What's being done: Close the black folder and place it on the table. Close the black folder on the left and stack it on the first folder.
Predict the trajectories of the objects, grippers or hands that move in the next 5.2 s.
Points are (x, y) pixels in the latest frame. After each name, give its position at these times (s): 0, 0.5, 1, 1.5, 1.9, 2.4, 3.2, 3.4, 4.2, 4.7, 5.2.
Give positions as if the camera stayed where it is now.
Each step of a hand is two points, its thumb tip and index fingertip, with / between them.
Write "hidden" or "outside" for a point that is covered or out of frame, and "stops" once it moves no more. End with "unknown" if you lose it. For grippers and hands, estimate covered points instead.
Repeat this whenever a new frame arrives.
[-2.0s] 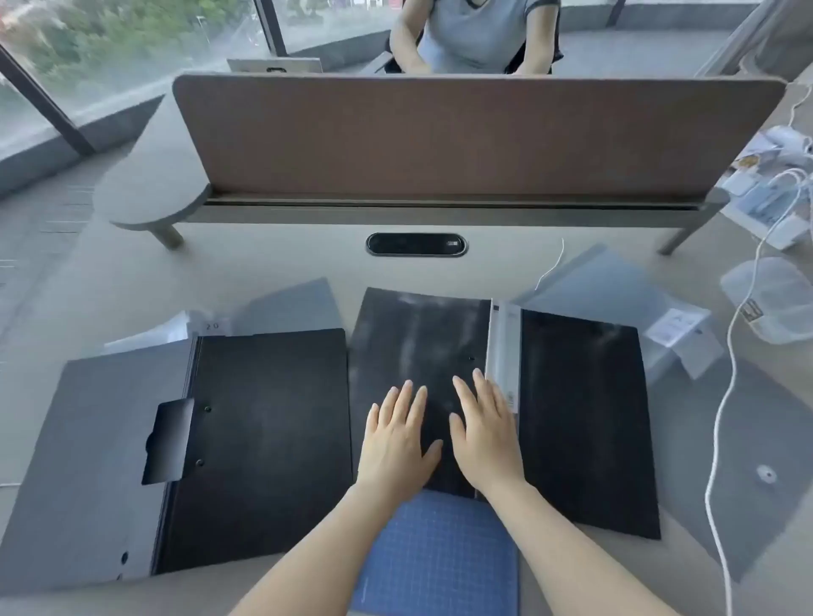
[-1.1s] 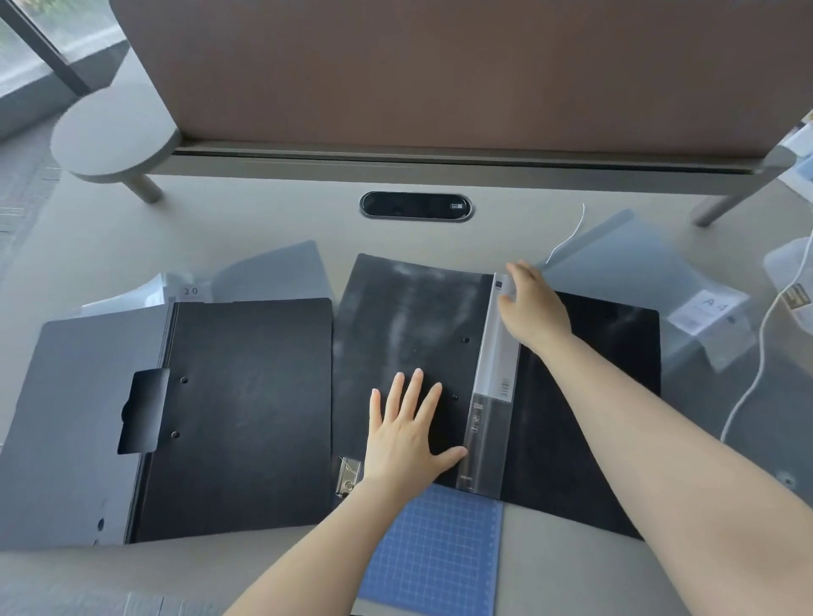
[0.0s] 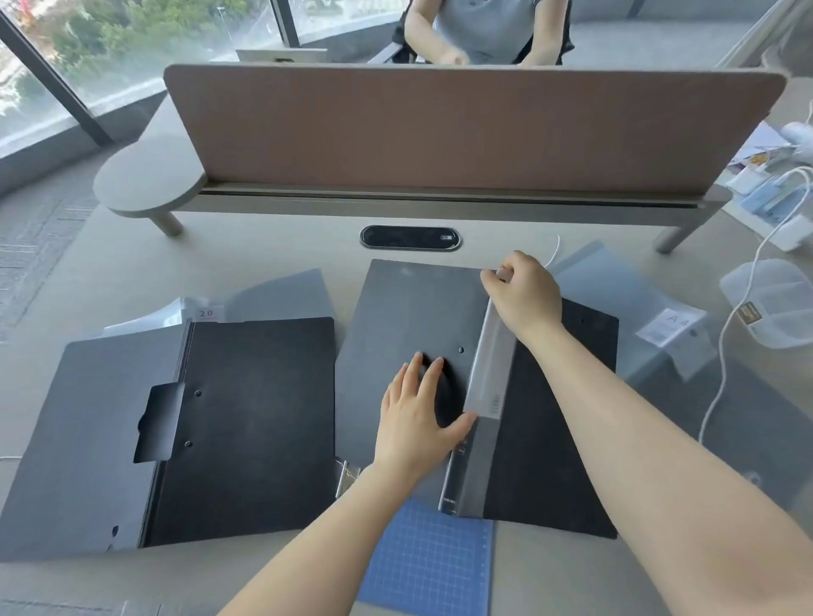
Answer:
black folder with gray spine label: (485, 394) (467, 375) (383, 383) (401, 378) (413, 466) (417, 487) (428, 483) (443, 463) (444, 449) (440, 435) (440, 435)
left hand: (471, 407)/(438, 353) (498, 358)/(445, 290) (382, 293)/(360, 337) (320, 279)/(326, 295) (350, 392)/(353, 398) (351, 429)/(358, 421) (353, 430)/(354, 401) (363, 417)/(364, 388) (373, 405)/(364, 379) (329, 412)/(315, 391) (235, 442)/(201, 427)
right hand: (492, 271)/(505, 282) (477, 222)/(491, 232) (354, 166)/(363, 162) (489, 306)/(502, 286) (496, 424)/(489, 417) (495, 465)/(490, 471) (512, 466)/(507, 461) (526, 445)/(513, 443) (512, 422)/(521, 407) (429, 377)/(424, 355) (327, 410)/(340, 366)

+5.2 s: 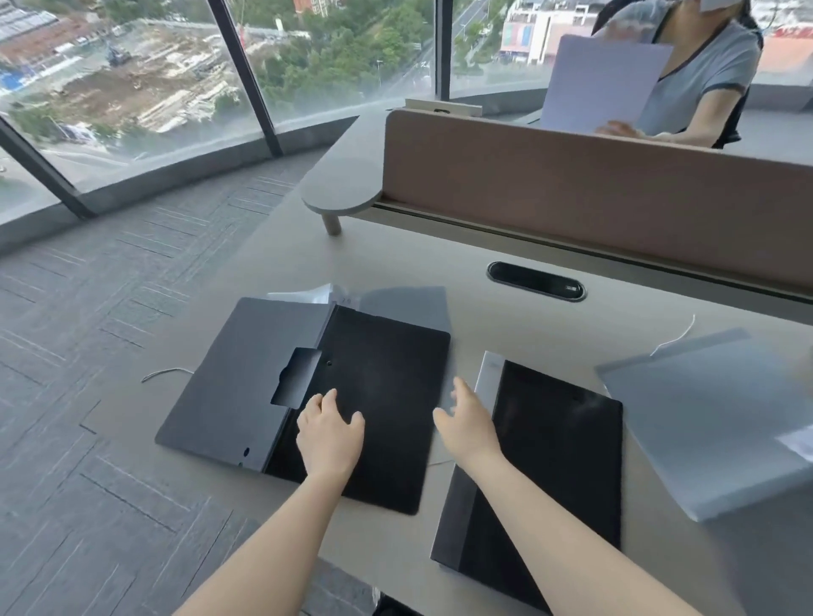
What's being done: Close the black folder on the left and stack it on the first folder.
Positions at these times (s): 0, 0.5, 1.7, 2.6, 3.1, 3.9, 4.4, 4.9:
black folder with gray spine label: (540, 472) (540, 472) (540, 472) (540, 472) (540, 472) hidden hidden (414, 529)
black folder with spine cutout: (311, 391) (304, 389) (351, 319) (483, 339) (554, 434) (533, 479) (533, 480) (514, 469)
left hand: (354, 412)/(329, 392) (324, 393)/(305, 376) (255, 300)/(254, 292) (422, 327)/(434, 313) (501, 382)/(510, 397) (468, 437)/(473, 430) (469, 432)/(458, 418) (449, 419)/(445, 413)
right hand: (440, 409)/(456, 376) (425, 404)/(428, 408) (435, 306)/(433, 287) (574, 336)/(568, 320) (635, 429)/(637, 404) (602, 480)/(601, 468) (603, 485)/(607, 483) (606, 495)/(612, 486)

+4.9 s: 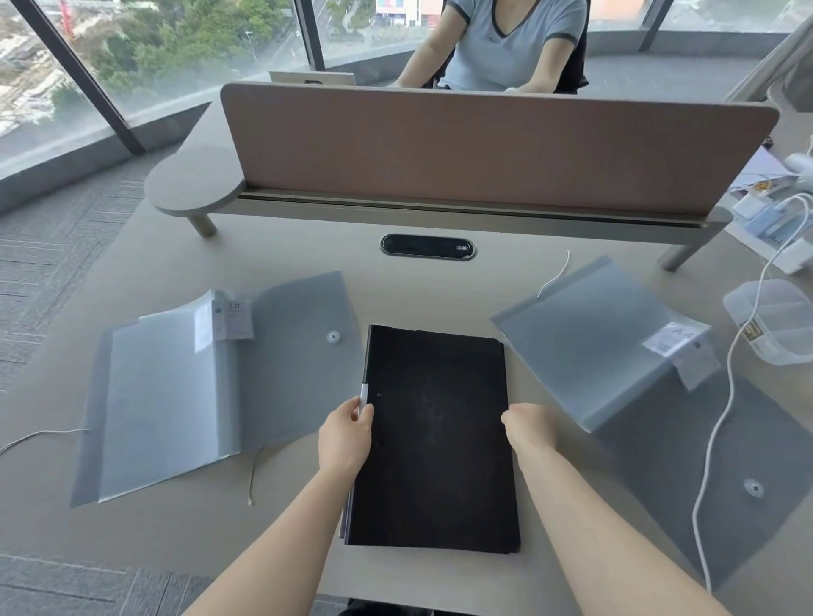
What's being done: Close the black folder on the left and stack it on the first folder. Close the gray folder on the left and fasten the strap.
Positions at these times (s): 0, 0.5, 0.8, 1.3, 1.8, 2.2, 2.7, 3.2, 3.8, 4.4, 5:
black folder with gray spine label: (347, 523) (354, 434) (354, 434) (354, 434) (354, 434) (354, 434) (354, 434) (354, 434) (354, 434) hidden hidden
black folder with spine cutout: (434, 434) (438, 411) stops
translucent gray folder with string fastener: (225, 385) (225, 385) (225, 385) (224, 378) (214, 378) (205, 380) (203, 365) (184, 289) (203, 331) (229, 394) (214, 411)
left hand: (363, 405)/(360, 399) (327, 395)/(325, 387) (269, 391)/(255, 373) (241, 402)/(206, 372) (218, 400)/(186, 378) (213, 400)/(180, 378) (192, 377)/(163, 375) (109, 318)/(107, 310) (132, 364)/(142, 346) (172, 408)/(175, 401) (169, 427)/(160, 432)
right hand: (517, 433)/(519, 425) (443, 366)/(438, 350) (342, 353)/(343, 328) (323, 347)/(340, 332) (324, 341)/(346, 336) (333, 338)/(347, 331) (314, 307)/(297, 296) (284, 267)/(264, 249) (295, 299)/(283, 277) (294, 370)/(294, 370) (309, 389)/(297, 398)

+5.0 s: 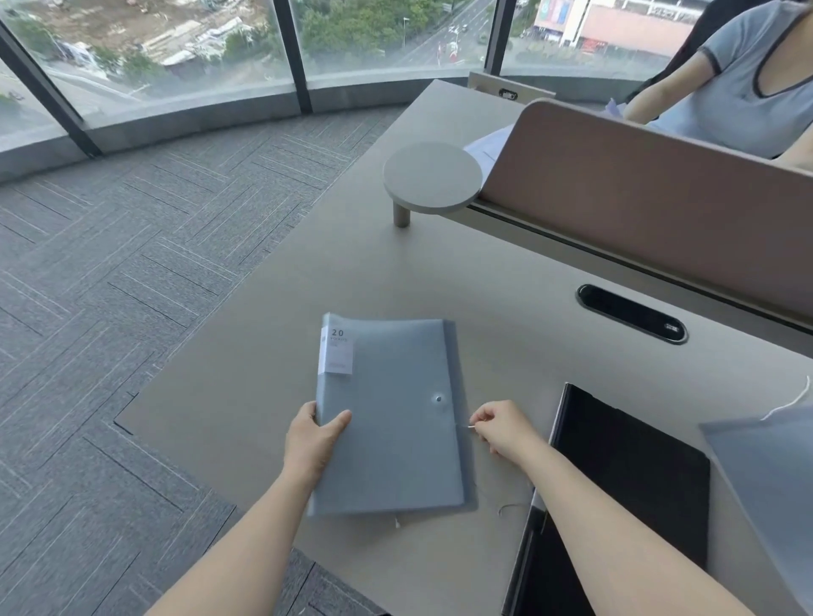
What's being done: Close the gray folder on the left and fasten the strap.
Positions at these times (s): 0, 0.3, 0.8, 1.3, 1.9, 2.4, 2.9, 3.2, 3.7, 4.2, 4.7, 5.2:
black folder with spine cutout: (622, 508) (622, 508) (622, 508) (622, 508) (622, 508) (622, 508) (622, 508) (622, 508) (622, 508) (622, 508) (622, 508) outside
translucent gray folder with string fastener: (390, 414) (393, 411) (392, 410) (390, 407) (391, 408) (391, 409) (393, 410) (392, 415) (404, 404) (566, 431) (643, 532) (633, 548)
left hand: (348, 415)/(336, 414) (353, 414)/(318, 390) (425, 427)/(423, 385) (423, 428)/(417, 381) (423, 428)/(416, 380) (422, 428)/(415, 381) (363, 398)/(325, 371) (350, 383)/(333, 395) (349, 363)/(342, 367) (494, 369)/(487, 371) (570, 462)/(568, 459) (567, 475)/(550, 459)
right hand: (485, 429)/(472, 434) (487, 429)/(488, 438) (470, 402)/(463, 406) (432, 385)/(432, 391) (465, 412)/(464, 422) (444, 376)/(448, 382) (480, 406)/(477, 411) (471, 417)/(469, 420) (475, 397)/(480, 395) (645, 440)/(656, 455) (714, 556)/(741, 575) (706, 563)/(720, 583)

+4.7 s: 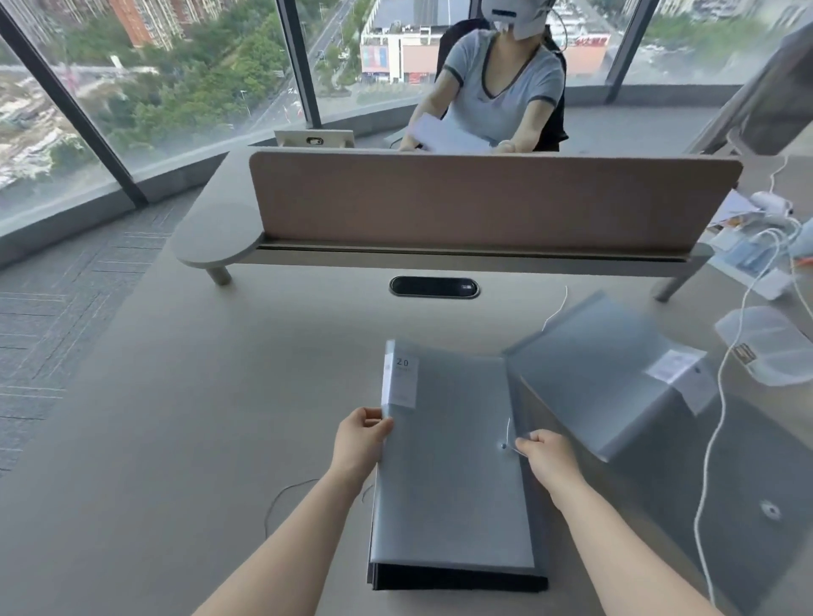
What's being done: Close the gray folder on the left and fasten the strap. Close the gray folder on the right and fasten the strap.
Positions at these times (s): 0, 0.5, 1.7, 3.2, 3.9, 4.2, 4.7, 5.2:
black folder with spine cutout: (457, 579) (463, 586) (382, 562) (467, 409) (467, 409) (467, 409) (467, 409) hidden
translucent gray folder with string fastener: (452, 455) (452, 472) (386, 456) (374, 418) stops
translucent gray folder with string fastener: (650, 417) (650, 417) (650, 417) (653, 420) (635, 414) (624, 391) (589, 356) (520, 305)
left hand: (389, 426)/(389, 424) (393, 438)/(383, 431) (336, 425)/(332, 430) (650, 430)/(629, 385) (629, 429)/(605, 384) (627, 405)/(600, 363) (593, 353)/(598, 354) (503, 287)/(495, 302)
right hand: (520, 448)/(532, 453) (520, 457)/(531, 467) (467, 459)/(466, 463) (696, 374)/(708, 351) (679, 350)/(693, 333) (677, 322)/(673, 308) (620, 268)/(612, 257) (563, 245)/(579, 209)

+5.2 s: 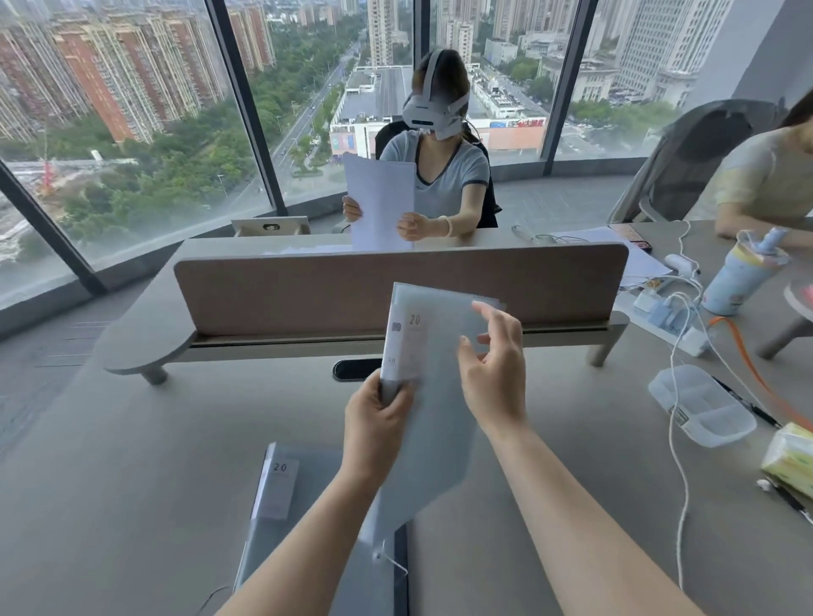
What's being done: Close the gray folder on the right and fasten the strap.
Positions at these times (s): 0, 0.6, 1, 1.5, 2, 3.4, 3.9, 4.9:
translucent gray folder with string fastener: (429, 400) (350, 484) (308, 558) (314, 585) (320, 576) stops
left hand: (410, 384)/(404, 399) (303, 451)/(309, 441) (266, 509)/(264, 497) (269, 523)/(251, 498) (321, 573)/(325, 516) (370, 601)/(363, 525) (370, 603)/(357, 525) (367, 603)/(356, 523)
right hand: (463, 339)/(473, 304) (425, 427)/(444, 409) (399, 511)/(389, 494) (396, 539)/(402, 507) (392, 535)/(403, 521) (397, 548)/(393, 555) (364, 560)/(366, 567) (392, 525)/(392, 538)

